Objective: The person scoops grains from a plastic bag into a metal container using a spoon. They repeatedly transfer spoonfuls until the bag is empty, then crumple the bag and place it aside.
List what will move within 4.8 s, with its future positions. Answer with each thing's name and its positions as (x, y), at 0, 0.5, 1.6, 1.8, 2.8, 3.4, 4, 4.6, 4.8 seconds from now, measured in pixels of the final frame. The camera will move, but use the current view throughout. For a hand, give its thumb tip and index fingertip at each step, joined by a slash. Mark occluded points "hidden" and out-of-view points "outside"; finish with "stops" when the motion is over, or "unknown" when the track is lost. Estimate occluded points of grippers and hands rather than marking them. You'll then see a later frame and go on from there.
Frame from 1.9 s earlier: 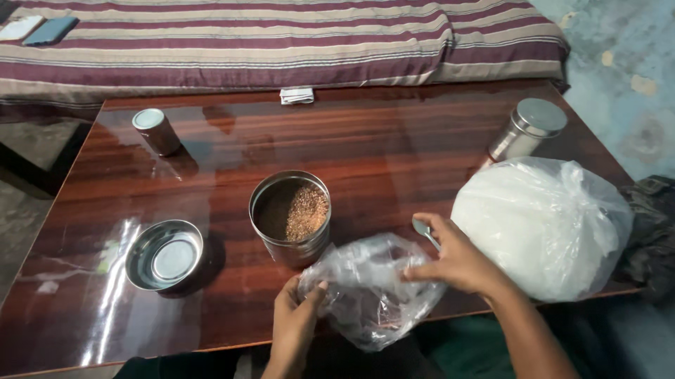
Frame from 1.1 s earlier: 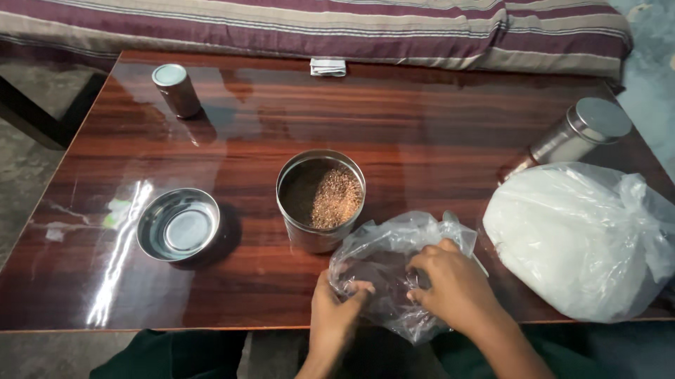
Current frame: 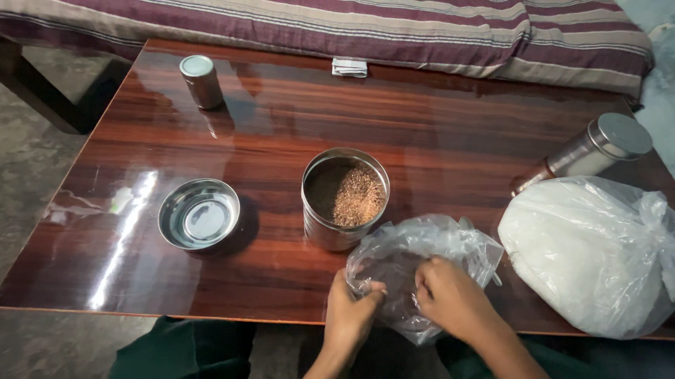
clear crinkled plastic bag: (420, 274) (422, 286) (438, 271) (455, 264) (428, 261) (432, 247) (438, 234) (424, 237) (436, 243)
folded white paper: (349, 67) (349, 67) (349, 67) (349, 67) (349, 67) (362, 65) (419, 56) (438, 218) (448, 247)
left hand: (380, 294)/(366, 270) (380, 290)/(366, 269) (390, 292)/(372, 247) (420, 294)/(425, 259) (410, 287)/(414, 272) (397, 285)/(403, 265) (402, 271)/(411, 249) (411, 286)/(409, 281) (416, 289)/(420, 278)
right hand: (421, 288)/(420, 282) (408, 186)/(403, 181) (468, 233)/(476, 223) (473, 229)/(473, 208) (364, 131)/(373, 110) (371, 94)/(373, 85) (425, 88)/(440, 66) (447, 237)/(434, 230) (449, 267)/(434, 250)

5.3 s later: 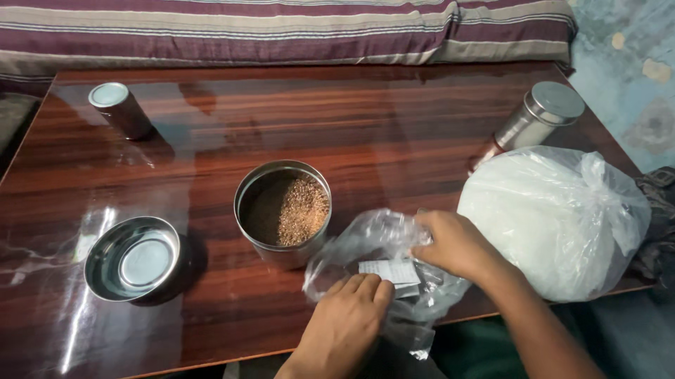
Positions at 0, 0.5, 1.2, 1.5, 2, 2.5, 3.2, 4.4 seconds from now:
clear crinkled plastic bag: (385, 272) (364, 277) (390, 254) (421, 230) (429, 230) (428, 218) (401, 238) (426, 224)
folded white paper: (389, 276) (407, 284) (442, 270) (472, 257) (519, 271) (483, 259) hidden hidden
left hand: (377, 309)/(383, 289) (373, 312)/(369, 275) (387, 288)/(384, 234) (386, 283)/(378, 227) (395, 275)/(383, 234) (409, 290)/(377, 304) (385, 250)/(376, 241) (399, 244)/(382, 218)
right hand: (413, 255)/(419, 228) (394, 315)/(378, 246) (410, 254)/(402, 238) (432, 235)/(423, 209) (428, 232)/(425, 212) (435, 220)/(431, 193) (409, 236)/(400, 211) (420, 236)/(402, 197)

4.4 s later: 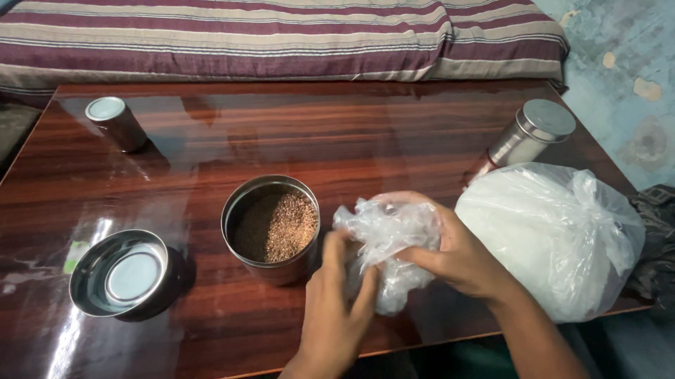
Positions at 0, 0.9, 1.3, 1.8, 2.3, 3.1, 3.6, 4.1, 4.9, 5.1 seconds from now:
clear crinkled plastic bag: (388, 247) (378, 252) (375, 235) (385, 222) (363, 140) (340, 93) stops
dark patterned cloth: (656, 240) (656, 240) (656, 240) (656, 240) hidden hidden hidden (636, 233) outside outside
left hand: (377, 263)/(360, 235) (356, 273)/(364, 257) (362, 255)/(359, 234) (356, 250)/(340, 203) (348, 256)/(351, 232) (357, 269)/(357, 256) (365, 286)/(371, 267) (389, 314)/(393, 275) (370, 341)/(369, 299) (366, 342)/(364, 300)
right hand: (400, 254)/(382, 213) (380, 277)/(371, 246) (382, 272)/(370, 222) (383, 243)/(380, 203) (363, 155)/(373, 134) (493, 130)/(520, 98) unknown

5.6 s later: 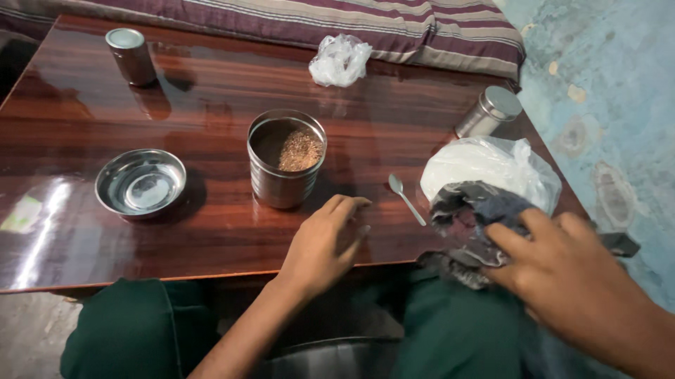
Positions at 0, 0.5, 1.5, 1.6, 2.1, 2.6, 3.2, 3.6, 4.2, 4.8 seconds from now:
dark patterned cloth: (487, 232) (597, 218) (618, 203) (615, 202) (645, 194) (645, 194) (645, 194) (645, 194) hidden hidden
round steel lid: (140, 182) (140, 182) (140, 182) (140, 182) (140, 182) (140, 182) (140, 182) (140, 182) (195, 94) (288, 89)
left hand: (365, 233)/(368, 204) (372, 220)/(375, 195) (405, 202)/(408, 181) (409, 200)/(413, 179) (420, 189)/(417, 151) (401, 176)/(399, 137) (312, 163)/(282, 128) (218, 176)/(161, 130) (191, 83)/(147, 74) (288, 113)/(246, 102)
right hand: (539, 294)/(491, 262) (628, 258)/(599, 231) (595, 239)/(603, 197) (591, 235)/(598, 199) (576, 178)/(581, 164) (502, 141)/(502, 125) (400, 161)/(397, 158) (352, 173)/(352, 162) (376, 136)/(361, 138) (361, 157)/(346, 141)

